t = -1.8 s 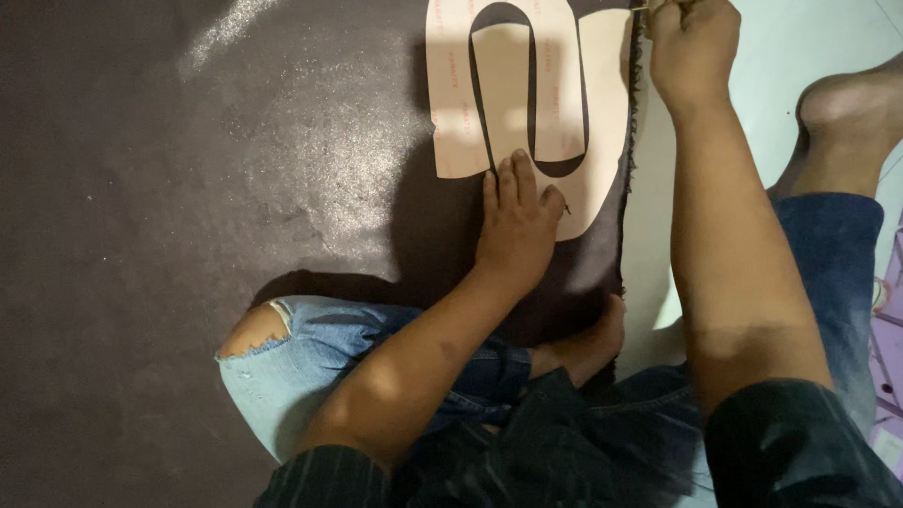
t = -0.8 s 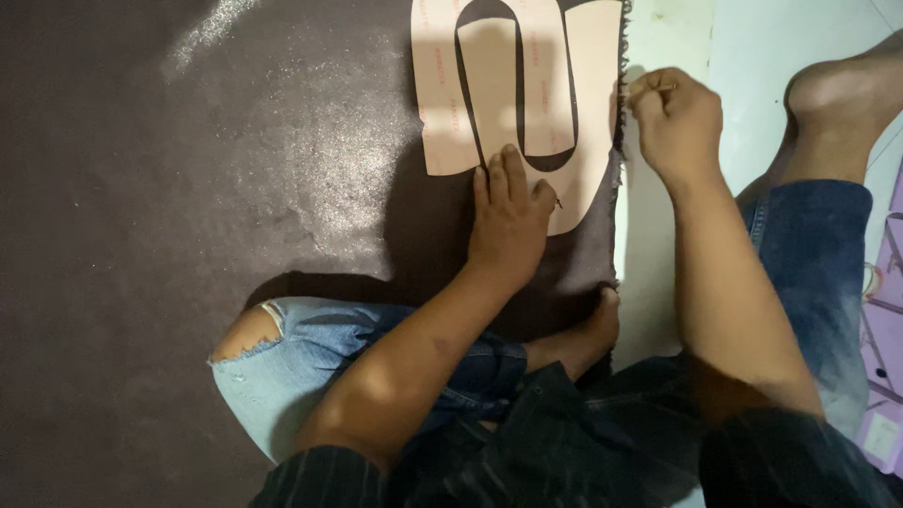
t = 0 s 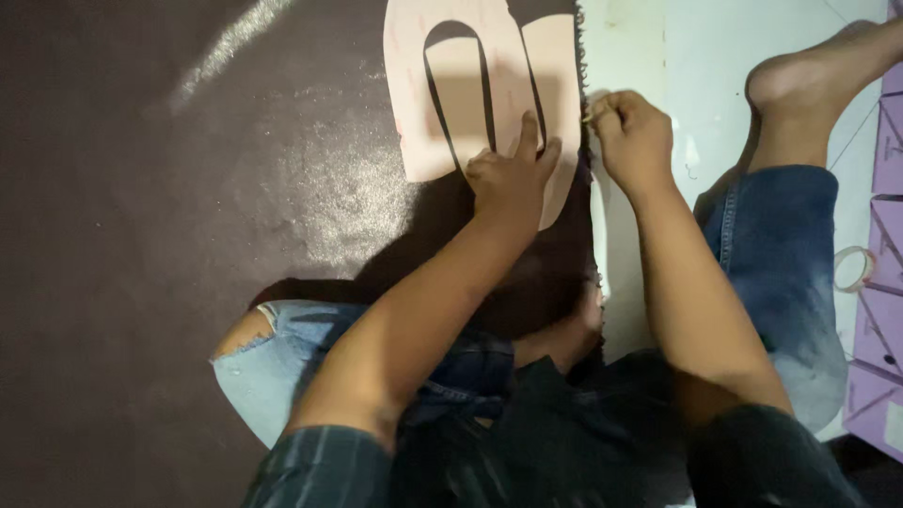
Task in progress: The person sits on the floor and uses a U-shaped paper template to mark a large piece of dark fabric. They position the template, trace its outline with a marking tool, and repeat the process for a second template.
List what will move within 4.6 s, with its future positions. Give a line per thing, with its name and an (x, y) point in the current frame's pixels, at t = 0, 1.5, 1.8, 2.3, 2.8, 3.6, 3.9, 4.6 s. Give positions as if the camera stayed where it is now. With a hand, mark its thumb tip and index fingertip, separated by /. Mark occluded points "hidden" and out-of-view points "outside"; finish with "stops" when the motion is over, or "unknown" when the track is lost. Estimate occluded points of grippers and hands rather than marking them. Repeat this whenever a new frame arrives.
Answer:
thin yellow marking tool: (590, 119) (598, 32) (600, 25) (595, 61) (601, 106) (600, 159) stops
left hand: (506, 201)/(547, 142) (534, 126)/(568, 63) (529, 116)/(572, 60) (520, 126)/(572, 62) (553, 144)/(571, 60) (558, 181)/(569, 121) (561, 185)/(575, 121) (565, 182)/(555, 167)
right hand: (602, 108)/(597, 112) (607, 14)/(595, 27) (608, 12)/(599, 22) (602, 53)/(598, 55) (606, 100)/(602, 99) (604, 167)/(598, 156) (605, 164)/(599, 156) (603, 174)/(595, 172)

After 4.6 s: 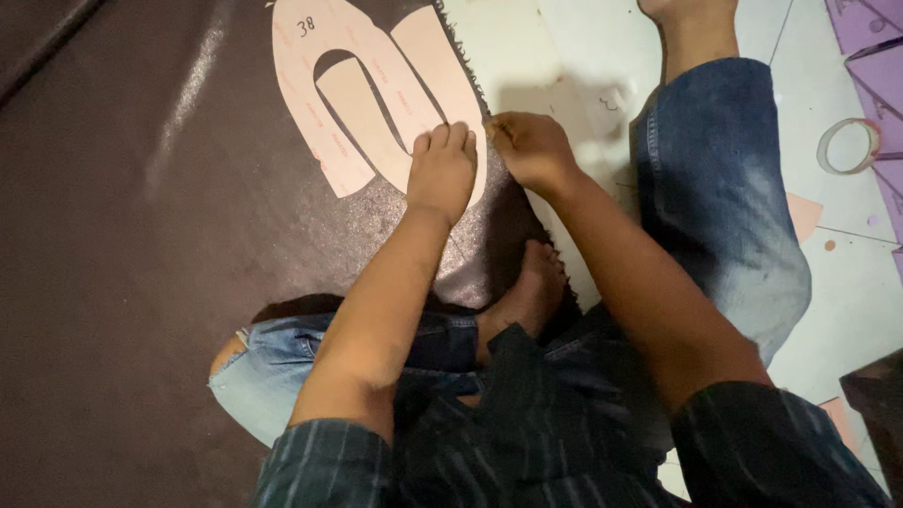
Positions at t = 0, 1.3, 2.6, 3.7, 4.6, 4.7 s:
thin yellow marking tool: (491, 124) (488, 198) (448, 222) (462, 217) (410, 197) (413, 200)
left hand: (470, 150)/(464, 140) (435, 222)/(454, 205) (395, 224)/(418, 187) (395, 225)/(423, 200) (474, 257)/(467, 217) (478, 259)/(475, 239)
right hand: (491, 132)/(492, 132) (489, 197)/(491, 195) (456, 226)/(449, 219) (464, 215)/(465, 206) (413, 192)/(413, 186) (417, 194)/(418, 187)

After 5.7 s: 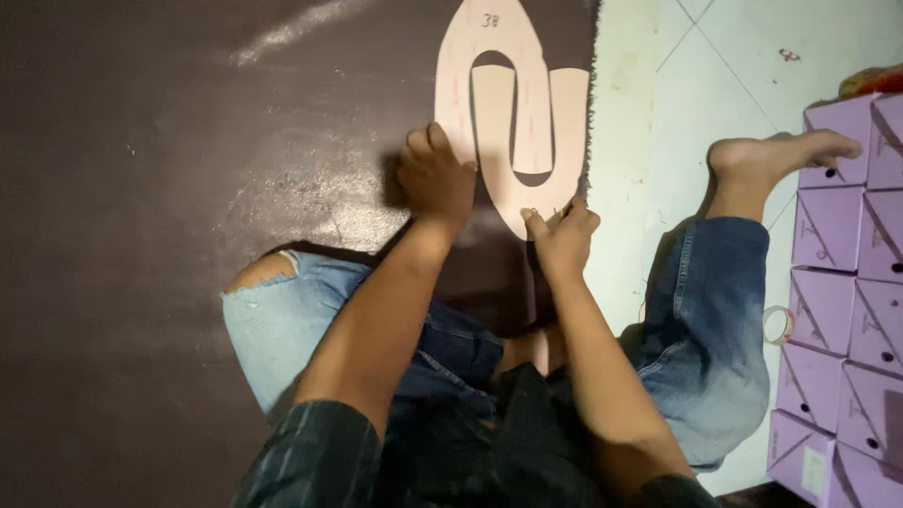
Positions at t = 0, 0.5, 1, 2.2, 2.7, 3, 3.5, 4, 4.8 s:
U-shaped paper template marked 38: (491, 49) (498, 54) (144, 42) (151, 100) stops
U-shaped paper template marked 37: (532, 189) (533, 194) (674, 185) (504, 55) (496, 52) (497, 57) (498, 66) (498, 80) (500, 81)
thin yellow marking tool: (569, 212) (593, 216) (679, 248) (566, 140) (558, 154) (559, 207) hidden hidden hidden
left hand: (470, 164)/(434, 130) (451, 155)/(431, 139) (288, 133)/(282, 136) (442, 150)/(432, 116) (441, 156)/(436, 127) (439, 158)/(436, 135) (441, 160)/(435, 135) (446, 174)/(437, 143) (446, 173)/(435, 139)
right hand: (526, 215)/(575, 201) (565, 210)/(568, 215) (686, 237)/(681, 229) (538, 136)/(557, 127) (545, 145)/(558, 126) (544, 203)/(556, 180) (534, 205)/(554, 166) (535, 209)/(557, 172) (535, 210)/(555, 179)

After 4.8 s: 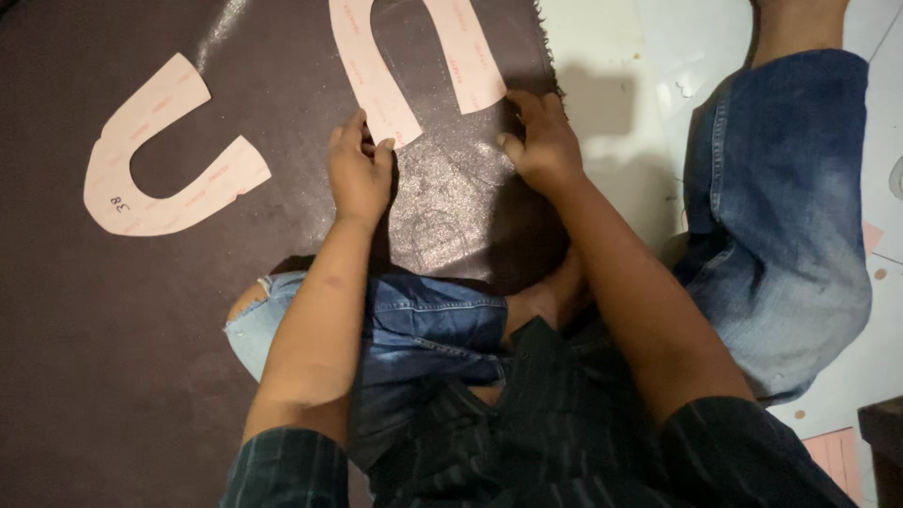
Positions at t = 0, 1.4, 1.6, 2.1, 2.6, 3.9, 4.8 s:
right hand: (502, 141)/(515, 94) (503, 141)/(512, 90) (501, 145)/(506, 93) (501, 144)/(504, 98) (502, 143)/(506, 96) (502, 144)/(504, 94) (501, 142)/(518, 115)

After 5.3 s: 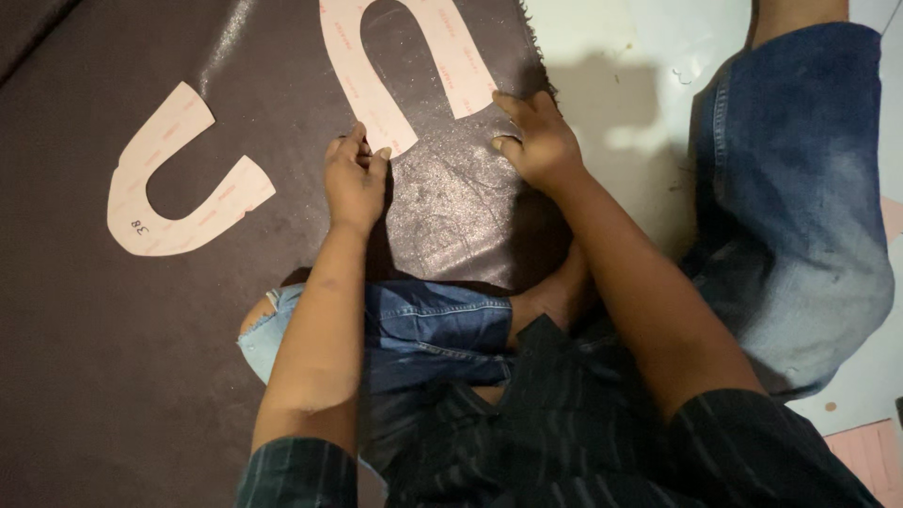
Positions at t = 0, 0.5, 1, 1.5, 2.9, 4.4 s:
thin yellow marking tool: (509, 137) (506, 139) (508, 138) hidden (428, 71) (352, 68)
left hand: (385, 150)/(361, 122) (384, 151)/(361, 124) (384, 154)/(371, 124) (439, 138)/(399, 92) (477, 168)/(465, 112) (458, 162)/(470, 108)
right hand: (495, 147)/(498, 95) (494, 147)/(496, 98) (497, 147)/(499, 98) (495, 140)/(489, 91) (429, 53)/(435, 66) (350, 61)/(349, 59)

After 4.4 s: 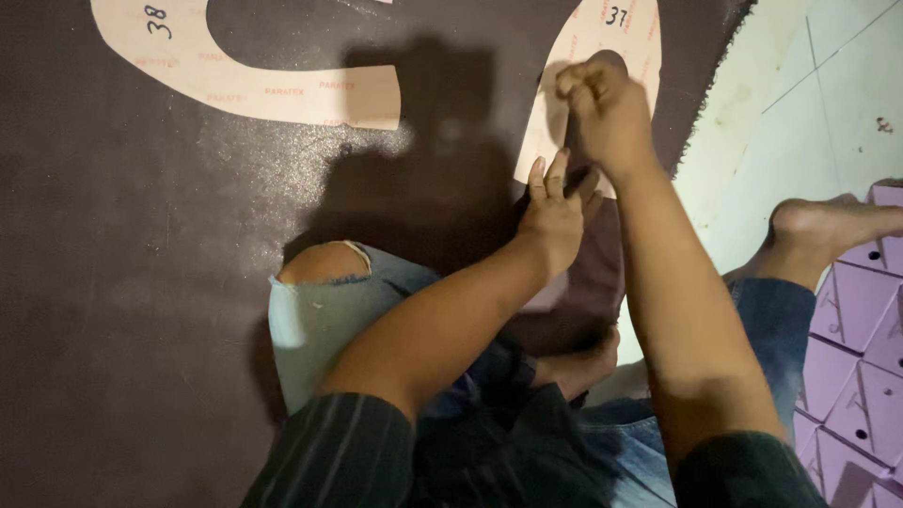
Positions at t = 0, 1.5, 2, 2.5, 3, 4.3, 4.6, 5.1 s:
thin yellow marking tool: (564, 90) outside outside outside (684, 22) (654, 170) (658, 140) (638, 199)
left hand: (560, 226)/(598, 192) (572, 224)/(602, 180) (577, 237)/(601, 181) (576, 238)/(600, 183) (567, 232)/(599, 181) (569, 237)/(596, 188) (571, 245)/(598, 190) (571, 247)/(595, 191)
right hand: (572, 86)/(567, 80) outside outside outside (698, 20)/(688, 17) (665, 167)/(657, 170) (674, 145)/(661, 147) (657, 201)/(647, 202)

